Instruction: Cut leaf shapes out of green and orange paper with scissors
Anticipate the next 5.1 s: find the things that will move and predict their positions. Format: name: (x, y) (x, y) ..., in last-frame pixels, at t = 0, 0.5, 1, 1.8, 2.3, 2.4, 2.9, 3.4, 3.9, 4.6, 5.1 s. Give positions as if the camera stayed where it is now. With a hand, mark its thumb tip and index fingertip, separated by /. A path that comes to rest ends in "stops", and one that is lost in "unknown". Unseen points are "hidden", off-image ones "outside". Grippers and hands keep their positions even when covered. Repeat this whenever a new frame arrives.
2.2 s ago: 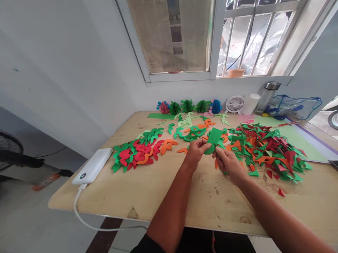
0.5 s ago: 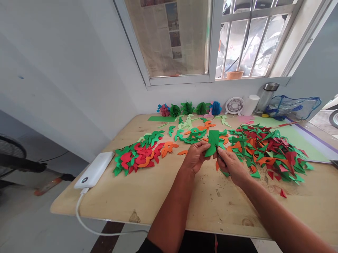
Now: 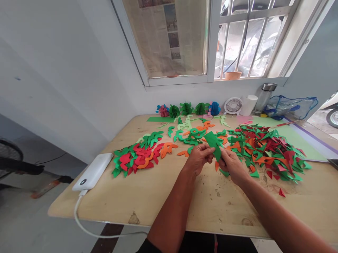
right hand: (218, 147)/(224, 162) (217, 147)/(221, 161) (217, 148)/(218, 159) (219, 147)/(220, 160) (219, 147)/(218, 159) (218, 148)/(218, 160) (217, 148)/(218, 160) (218, 148)/(218, 161) (218, 148)/(216, 160) (217, 148)/(217, 161) (216, 148)/(222, 163)

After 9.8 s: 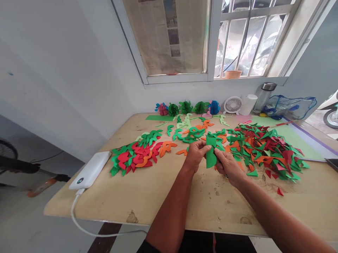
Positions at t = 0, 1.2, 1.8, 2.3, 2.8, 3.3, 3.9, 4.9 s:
green paper piece: (211, 151) (212, 153) (212, 156) (212, 157) (210, 157) (211, 159) stops

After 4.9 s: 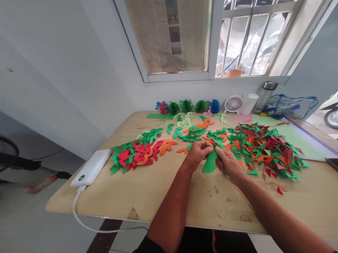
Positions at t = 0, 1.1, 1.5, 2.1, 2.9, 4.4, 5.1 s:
green paper piece: (211, 159) (212, 149) (216, 159) (216, 162) (215, 164) (214, 148) (208, 139)
scissors: (219, 158) (225, 147) (220, 154) (221, 159) (221, 160) (226, 145) (219, 154)
left hand: (215, 149)/(211, 150) (208, 140)/(205, 143) (214, 147)/(210, 150) (217, 150)/(211, 153) (216, 152)/(211, 153) (216, 147)/(210, 151) (210, 141)/(208, 142)
right hand: (214, 147)/(221, 160) (216, 146)/(220, 152) (218, 144)/(223, 158) (216, 147)/(220, 161) (215, 148)/(217, 161) (219, 144)/(223, 151) (218, 144)/(214, 155)

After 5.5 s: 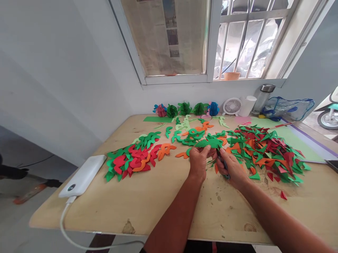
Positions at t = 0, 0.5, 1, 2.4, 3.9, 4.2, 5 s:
left hand: (213, 144)/(212, 146) (214, 144)/(213, 146) (214, 144)/(213, 145) (214, 146)/(214, 146) (218, 148)/(215, 156) (217, 148)/(214, 152) (216, 149)/(213, 153)

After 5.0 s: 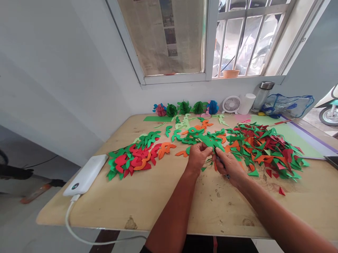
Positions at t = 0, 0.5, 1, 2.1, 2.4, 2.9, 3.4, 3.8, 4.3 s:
scissors: (218, 158) (218, 158) (218, 158) (218, 157) (217, 157) (217, 157) (219, 156) (225, 150) (228, 146)
left hand: (215, 147)/(212, 151) (214, 148)/(211, 152) (214, 148)/(212, 152) (214, 146)/(209, 151) (213, 146)/(209, 150) (211, 146)/(208, 149) (210, 144)/(206, 146) (214, 145)/(210, 148) (209, 143)/(204, 144)
right hand: (215, 148)/(214, 161) (215, 148)/(214, 161) (216, 148)/(213, 161) (215, 148)/(214, 161) (215, 149)/(214, 162) (214, 149)/(214, 162) (217, 147)/(214, 159) (215, 149)/(221, 154) (220, 146)/(224, 150)

